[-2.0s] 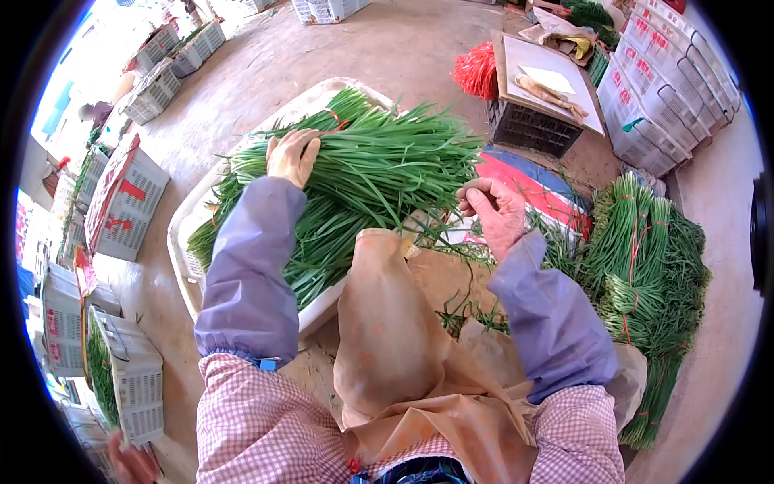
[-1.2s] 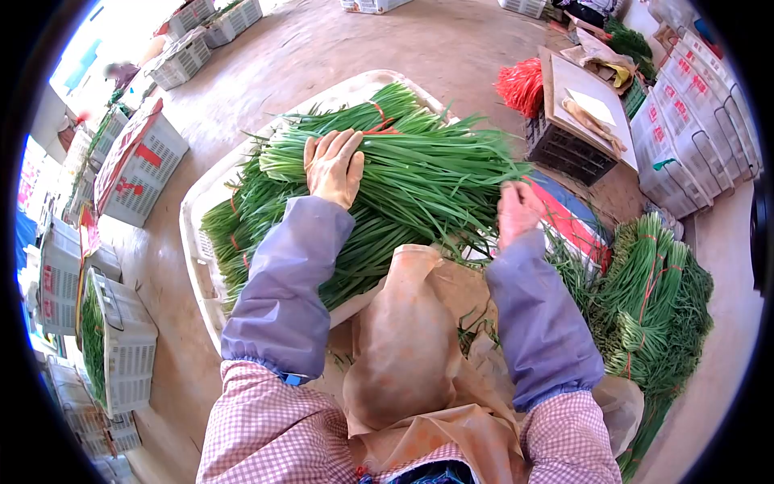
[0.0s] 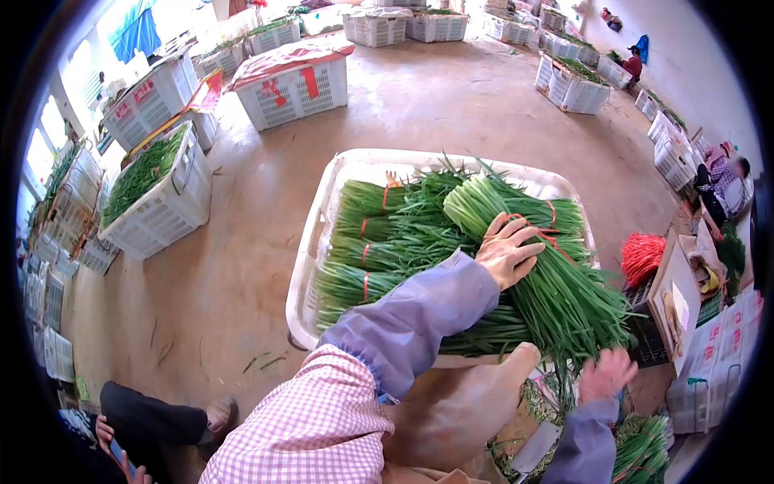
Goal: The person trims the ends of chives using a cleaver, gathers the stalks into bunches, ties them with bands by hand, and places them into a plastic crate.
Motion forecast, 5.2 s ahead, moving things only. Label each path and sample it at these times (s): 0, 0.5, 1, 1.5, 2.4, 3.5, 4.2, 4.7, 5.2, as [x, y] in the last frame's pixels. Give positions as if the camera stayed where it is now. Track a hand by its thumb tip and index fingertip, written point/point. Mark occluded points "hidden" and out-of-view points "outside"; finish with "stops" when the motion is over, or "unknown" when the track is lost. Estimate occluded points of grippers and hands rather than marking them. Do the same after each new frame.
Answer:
left hand: [532, 261]/[541, 247] [573, 310]/[583, 288] outside outside outside/[539, 471] [523, 482]/[533, 467] [518, 482]/[529, 464] [591, 478]/[603, 456] [651, 404]/[655, 394]
right hand: [592, 363]/[603, 358] [461, 431]/[462, 428] [479, 470]/[483, 460] outside/[532, 483] outside unknown

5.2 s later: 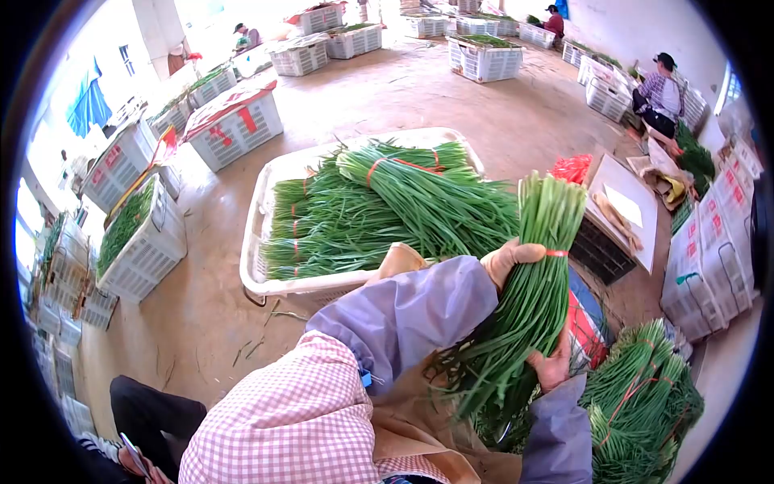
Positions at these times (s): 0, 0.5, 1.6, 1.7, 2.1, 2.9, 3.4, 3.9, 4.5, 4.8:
chive bunch with long red tie: [526, 296] [535, 293] [483, 295] [486, 297] [485, 294] [517, 293] [509, 346] [467, 349] [448, 337] [445, 333]
left hand: [536, 249]/[557, 250] [549, 290]/[565, 249] [449, 195]/[521, 208] [451, 196]/[522, 209] [450, 194]/[521, 205] [515, 293]/[544, 260] [507, 366]/[545, 320] [462, 361]/[479, 335] [471, 374]/[497, 340] [472, 369]/[488, 339]
right hand: [520, 351]/[557, 302] [527, 347]/[588, 299] [558, 424]/[556, 419] [527, 417]/[521, 414] [539, 385]/[524, 390] [481, 345]/[539, 318] [468, 389]/[494, 355] [452, 410]/[455, 407] [499, 401]/[508, 395] [497, 396]/[501, 395]

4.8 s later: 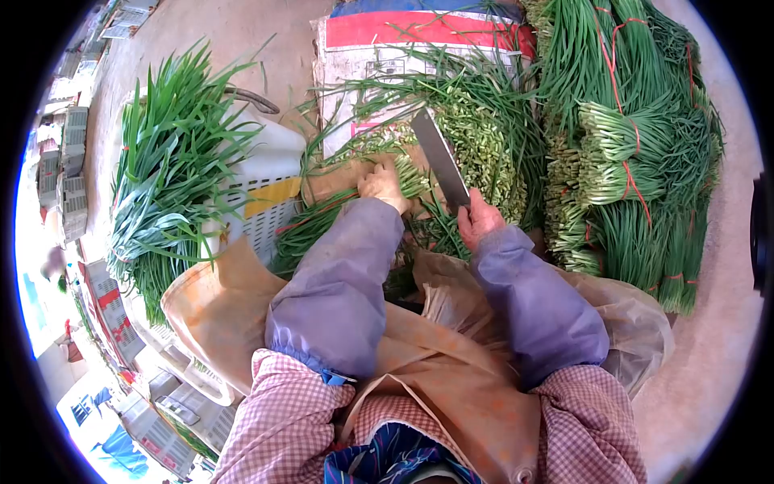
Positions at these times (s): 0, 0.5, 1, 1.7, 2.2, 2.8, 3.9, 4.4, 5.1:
chive bunch with long red tie: [341, 212] [339, 214] [339, 214] [332, 212] [371, 174] [297, 355] [281, 417] [306, 397] [222, 325]
steel cleaver: [444, 163] [417, 168] [420, 165] [415, 165] [464, 178] hidden [471, 419] stops
left hand: [409, 203]/[384, 159] [405, 195]/[386, 166] [403, 196]/[392, 172] [404, 205]/[382, 161] [396, 154]/[353, 97] [233, 471]/[270, 298] [254, 453]/[258, 303] [254, 421]/[299, 313] [104, 318]/[124, 218]
right hand: [462, 209]/[465, 201] [450, 210]/[457, 205] [441, 205]/[448, 204] [441, 204]/[445, 205] [463, 173]/[485, 123] [366, 371]/[333, 291] [455, 417]/[429, 400] outside [513, 375]/[505, 373]

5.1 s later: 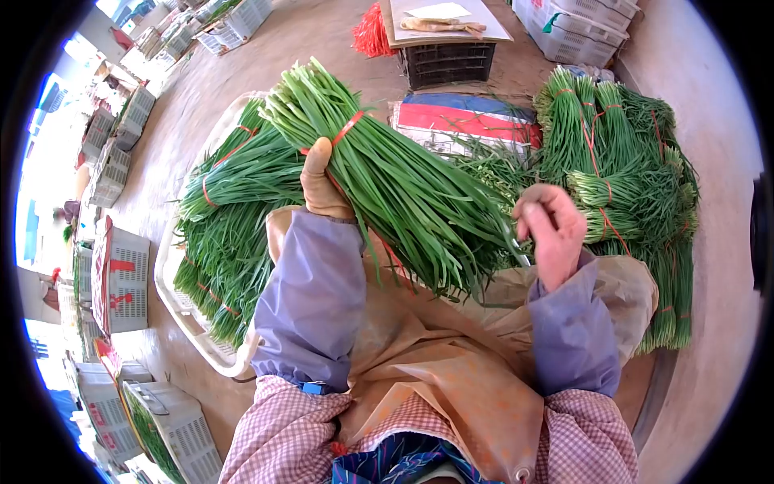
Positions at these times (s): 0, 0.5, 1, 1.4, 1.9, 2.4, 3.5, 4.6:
chive bunch with long red tie: [387, 181] [373, 178] [371, 179] [372, 176] [383, 187] [375, 183] [390, 185] [376, 180]
left hand: [319, 140]/[358, 116] [316, 140]/[346, 116] [322, 143]/[346, 117] [319, 142]/[347, 114] [276, 147]/[332, 113] [295, 141]/[340, 114] [295, 133]/[333, 117] [294, 138]/[319, 121]
right hand: [525, 207]/[521, 201] [420, 225]/[427, 225] [427, 227]/[432, 238] [416, 230]/[414, 243] [530, 211]/[522, 196] [455, 178]/[448, 184] [554, 187]/[553, 191] [450, 215]/[455, 218]

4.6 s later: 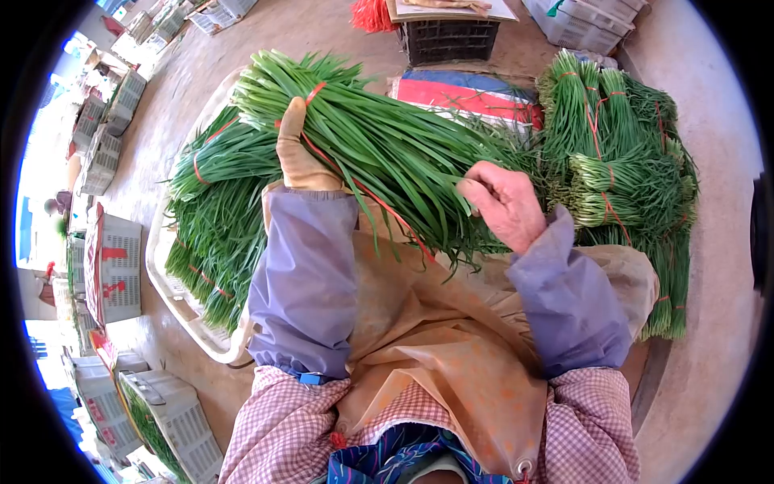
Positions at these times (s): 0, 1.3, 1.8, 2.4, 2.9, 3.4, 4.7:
chive bunch with long red tie: [381, 151] [376, 153] [339, 131] [317, 160] [359, 170] [369, 174] [356, 150]
left hand: [293, 105]/[320, 88] [280, 109]/[327, 80] [353, 117]/[334, 81] [283, 132]/[317, 90] [238, 124]/[279, 94] [238, 129]/[299, 74] [248, 116]/[283, 86]
right hand: [461, 189]/[465, 193] [521, 186]/[519, 179] [458, 263]/[456, 233] [439, 265]/[433, 224] [518, 153]/[510, 102] [442, 265]/[425, 242] [451, 215]/[447, 218]

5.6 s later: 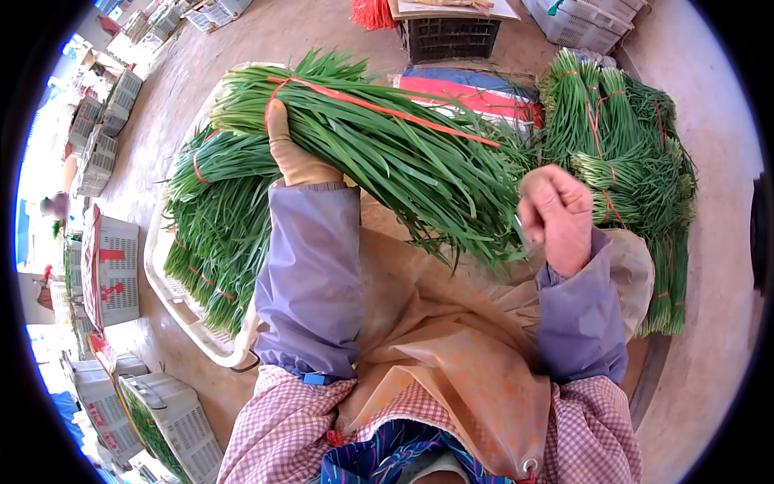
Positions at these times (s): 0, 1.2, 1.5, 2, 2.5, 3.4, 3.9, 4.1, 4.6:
chive bunch with long red tie: [369, 148] [373, 144] [357, 171] [329, 258] [352, 238] [355, 240] [357, 243] [359, 242] [358, 250]
left hand: [269, 103]/[297, 80] [282, 100]/[304, 85] [262, 158]/[288, 132] [295, 373]/[255, 290] [333, 210]/[300, 169] [339, 225]/[315, 182] [340, 230]/[316, 184] [343, 229]/[319, 179] [346, 233]/[323, 180]
right hand: [533, 174]/[519, 193] [553, 187]/[554, 170] [443, 224]/[448, 166] [413, 245]/[381, 199] [444, 232]/[430, 204] [410, 203]/[414, 196] [412, 207]/[419, 204] [489, 157]/[490, 149] [386, 160]/[398, 162]

